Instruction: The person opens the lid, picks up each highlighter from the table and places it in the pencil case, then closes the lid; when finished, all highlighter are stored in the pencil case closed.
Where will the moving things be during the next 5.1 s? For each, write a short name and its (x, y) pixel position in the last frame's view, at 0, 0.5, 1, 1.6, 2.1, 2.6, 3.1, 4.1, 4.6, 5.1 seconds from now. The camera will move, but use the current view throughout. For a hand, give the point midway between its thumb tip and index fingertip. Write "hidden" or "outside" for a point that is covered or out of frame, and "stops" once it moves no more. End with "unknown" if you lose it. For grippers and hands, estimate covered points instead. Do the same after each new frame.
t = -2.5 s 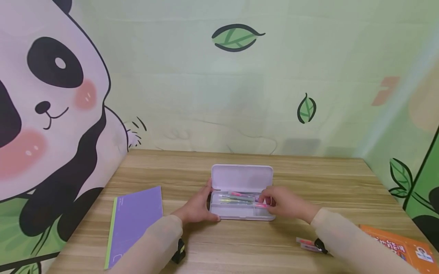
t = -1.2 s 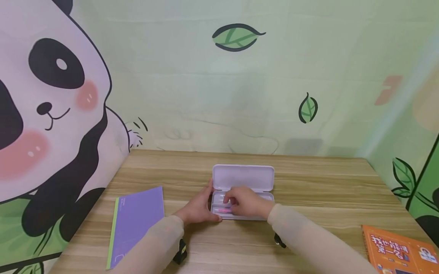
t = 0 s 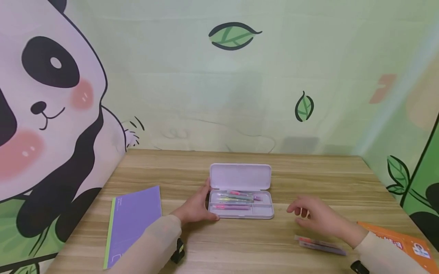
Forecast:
orange highlighter: (318, 243) (316, 242) (315, 237) (308, 225) (280, 209) (249, 200) (232, 206) (230, 212) stops
right hand: (283, 210) (295, 226) (296, 229) (290, 217) (265, 203) (240, 195) (224, 200) (230, 200) (252, 205) (281, 218)

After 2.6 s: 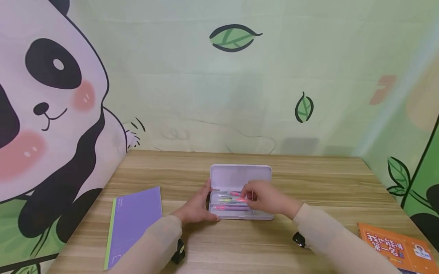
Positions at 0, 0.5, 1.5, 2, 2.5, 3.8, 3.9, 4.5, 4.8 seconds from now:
orange highlighter: (250, 200) (233, 207) (231, 213) stops
purple highlighter: (319, 247) (319, 247) (319, 247) (319, 247) (319, 247) (296, 232) (292, 229) (262, 207) (247, 205)
right hand: (241, 196) (224, 201) (230, 201) (253, 206) (281, 219) (281, 225) (277, 222) (255, 204) (241, 200)

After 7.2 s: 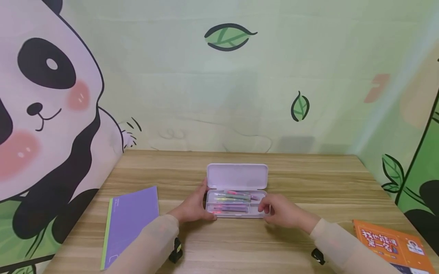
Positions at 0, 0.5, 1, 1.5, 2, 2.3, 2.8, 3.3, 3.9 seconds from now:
lavender pencil case with hinged lid: (237, 190) (237, 190) (237, 190) (238, 190) (238, 191) (238, 191) (238, 196) (239, 202) (240, 204)
left hand: (211, 191) (210, 192) (208, 180) (211, 167) (213, 165) (214, 167) (216, 173) (221, 187) (223, 202)
right hand: (258, 208) (266, 204) (265, 187) (258, 166) (254, 164) (254, 166) (253, 173) (251, 185) (248, 201)

